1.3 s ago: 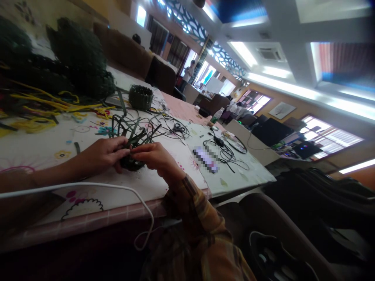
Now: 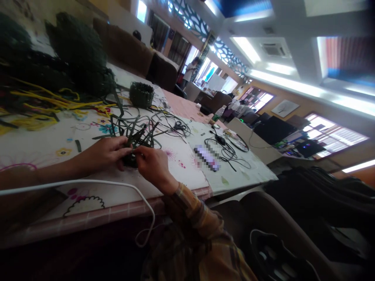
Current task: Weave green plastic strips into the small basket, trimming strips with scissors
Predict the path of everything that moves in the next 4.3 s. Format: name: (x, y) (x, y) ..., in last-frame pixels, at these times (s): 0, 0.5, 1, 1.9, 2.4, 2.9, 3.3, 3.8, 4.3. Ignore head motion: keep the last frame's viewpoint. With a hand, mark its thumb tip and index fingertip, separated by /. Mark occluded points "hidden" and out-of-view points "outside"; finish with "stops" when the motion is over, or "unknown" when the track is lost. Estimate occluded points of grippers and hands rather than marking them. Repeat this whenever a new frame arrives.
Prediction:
partly woven green basket: (133, 143) (134, 141) (135, 140) (135, 141) (136, 140) (138, 137) (133, 134) (123, 134) (127, 129)
right hand: (138, 153)/(133, 152) (139, 153)/(135, 153) (136, 151)/(136, 156) (134, 153)/(132, 155) (138, 154)/(136, 155) (137, 158)/(133, 156) (135, 150)/(137, 150) (126, 148)/(123, 137) (134, 142)/(134, 130)

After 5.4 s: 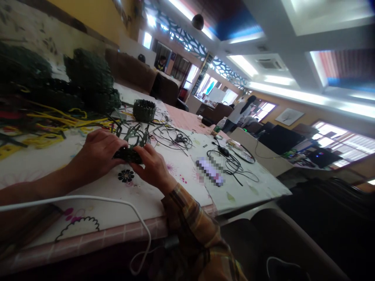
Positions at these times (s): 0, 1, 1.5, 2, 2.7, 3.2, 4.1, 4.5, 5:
right hand: (130, 161)/(132, 151) (133, 157)/(135, 143) (139, 152)/(138, 143) (140, 154)/(135, 154) (134, 158)/(138, 158) (136, 156)/(140, 160) (138, 153)/(147, 166) (147, 144)/(138, 149) (136, 154)/(138, 143)

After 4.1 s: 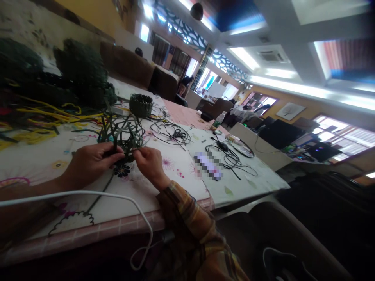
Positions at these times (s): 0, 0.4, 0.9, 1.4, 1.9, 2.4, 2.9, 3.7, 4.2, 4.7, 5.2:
left hand: (124, 155)/(120, 155) (124, 156)/(120, 157) (125, 158)/(121, 159) (123, 152)/(119, 155) (122, 148)/(119, 152) (121, 146)/(116, 150) (128, 158)/(127, 161) (116, 143)/(114, 141) (113, 141)/(110, 142) (118, 144)/(118, 145) (124, 159)/(128, 142)
right hand: (132, 147)/(142, 161) (141, 138)/(132, 143) (131, 148)/(132, 137) (135, 146)/(140, 145) (137, 146)/(144, 146) (132, 145)/(135, 146) (130, 148)/(130, 155) (131, 150)/(137, 157) (133, 151)/(129, 153) (106, 167)/(120, 157) (120, 158)/(131, 149)

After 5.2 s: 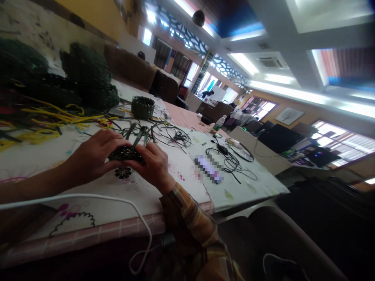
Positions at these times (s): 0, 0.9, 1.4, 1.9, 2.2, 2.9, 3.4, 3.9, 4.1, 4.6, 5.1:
partly woven green basket: (127, 150) (127, 146) (127, 146) (125, 150) (125, 150) (127, 154) (130, 152) (127, 150) (127, 148) (123, 141) (127, 146)
left hand: (126, 161)/(131, 144) (122, 159)/(125, 147) (121, 157)/(120, 152) (126, 152)/(118, 161) (124, 151)/(124, 157) (126, 157)/(119, 159) (128, 156)/(124, 157) (126, 156)/(121, 158) (125, 154)/(118, 155) (118, 146)/(114, 146) (124, 152)/(116, 154)
right hand: (122, 159)/(134, 151) (136, 151)/(138, 145) (130, 156)/(129, 150) (126, 159)/(125, 159) (127, 161)/(130, 159) (129, 154)/(135, 163) (136, 149)/(140, 155) (134, 151)/(138, 146) (131, 154)/(135, 147) (129, 155)/(128, 160) (146, 142)/(141, 147)

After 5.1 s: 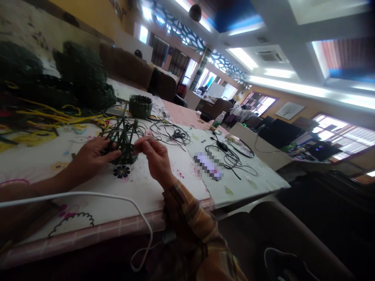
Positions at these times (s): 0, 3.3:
left hand: (120, 151)/(113, 153) (103, 151)/(99, 152)
right hand: (142, 141)/(137, 145) (147, 140)/(145, 137)

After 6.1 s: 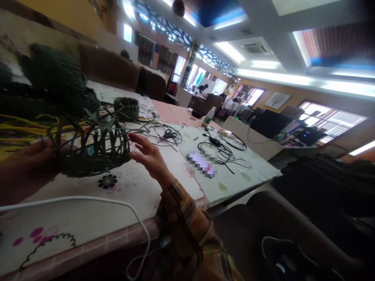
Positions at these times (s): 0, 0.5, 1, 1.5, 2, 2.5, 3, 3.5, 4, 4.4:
partly woven green basket: (93, 148) (89, 148) (93, 146) (93, 151) (90, 161) (89, 162) (87, 162) (93, 167) (86, 165) (91, 164)
right hand: (127, 152)/(128, 136) (117, 159)/(122, 148) (124, 156)/(126, 144) (102, 158)/(100, 151) (88, 152)/(96, 157) (90, 153)/(98, 159) (86, 161)/(99, 157) (86, 168)/(93, 160) (84, 163)/(94, 160) (90, 158)/(91, 160)

